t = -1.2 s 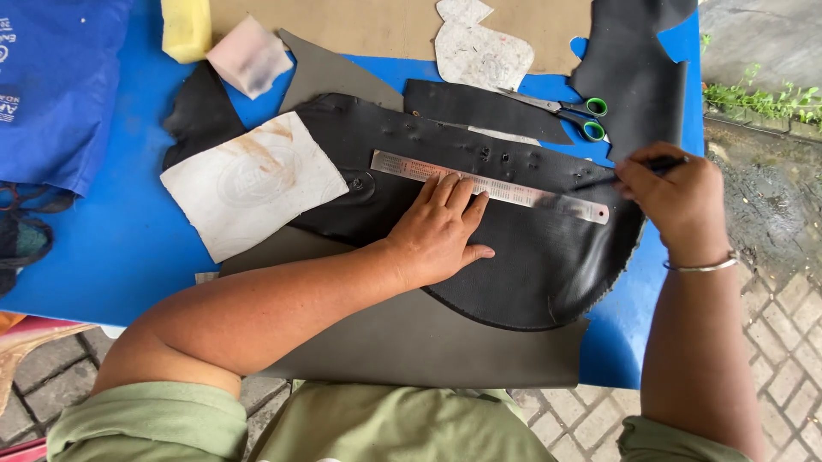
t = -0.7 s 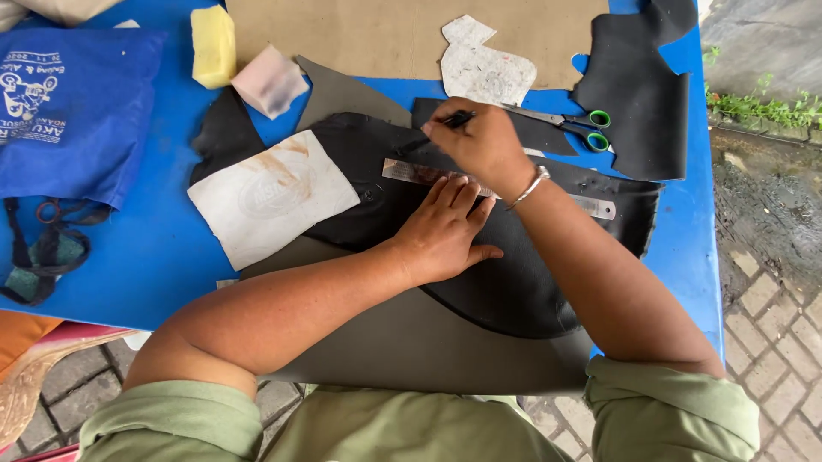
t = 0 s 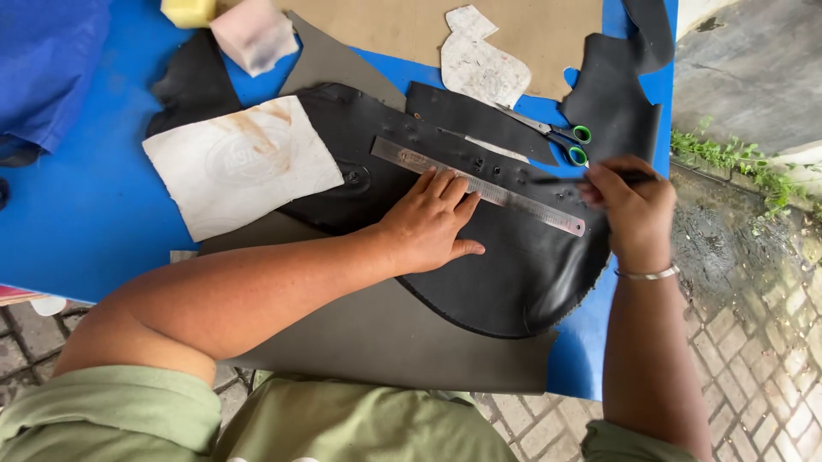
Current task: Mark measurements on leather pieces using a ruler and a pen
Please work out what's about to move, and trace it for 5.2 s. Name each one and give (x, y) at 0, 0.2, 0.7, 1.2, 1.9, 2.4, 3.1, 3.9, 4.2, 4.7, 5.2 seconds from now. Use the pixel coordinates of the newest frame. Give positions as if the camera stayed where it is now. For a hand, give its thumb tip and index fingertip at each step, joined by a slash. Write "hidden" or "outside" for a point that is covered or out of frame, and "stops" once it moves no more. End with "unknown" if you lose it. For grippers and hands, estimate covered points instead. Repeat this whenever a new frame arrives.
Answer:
black pen: (593, 180) (501, 136) (515, 154) (579, 172) (572, 175) (517, 136) (612, 200) (472, 134) (598, 194) (510, 142) (548, 162)
right hand: (594, 169)/(592, 173) (499, 128)/(505, 122) (514, 142)/(517, 140) (585, 160)/(583, 164) (572, 165)/(571, 167) (514, 128)/(525, 124) (613, 191)/(615, 194) (468, 126)/(466, 122) (598, 183)/(596, 183) (507, 134)/(514, 129) (547, 149)/(550, 150)

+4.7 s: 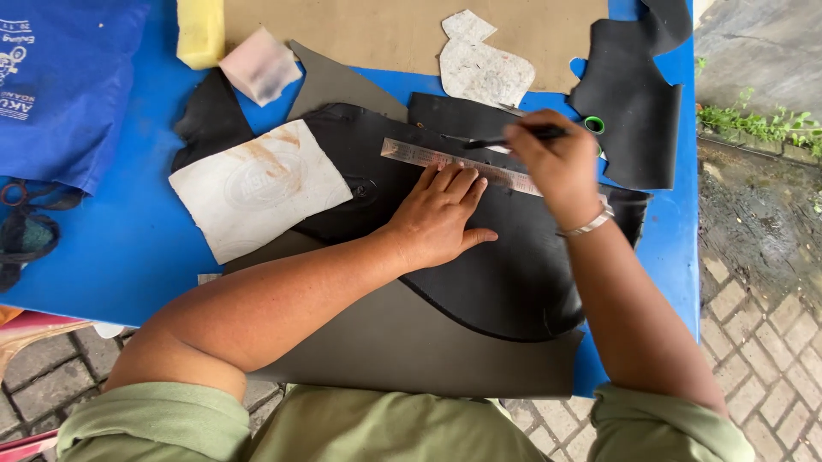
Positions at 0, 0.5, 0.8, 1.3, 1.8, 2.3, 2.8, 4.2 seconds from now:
black pen: (514, 139) (557, 155) (653, 189) (450, 119) (638, 186) (473, 118) (617, 180) (574, 154)
right hand: (510, 131)/(517, 125) (555, 142)/(558, 143) (653, 178)/(652, 182) (444, 107)/(445, 108) (640, 178)/(638, 181) (467, 110)/(471, 107) (617, 168)/(616, 168) (579, 142)/(584, 141)

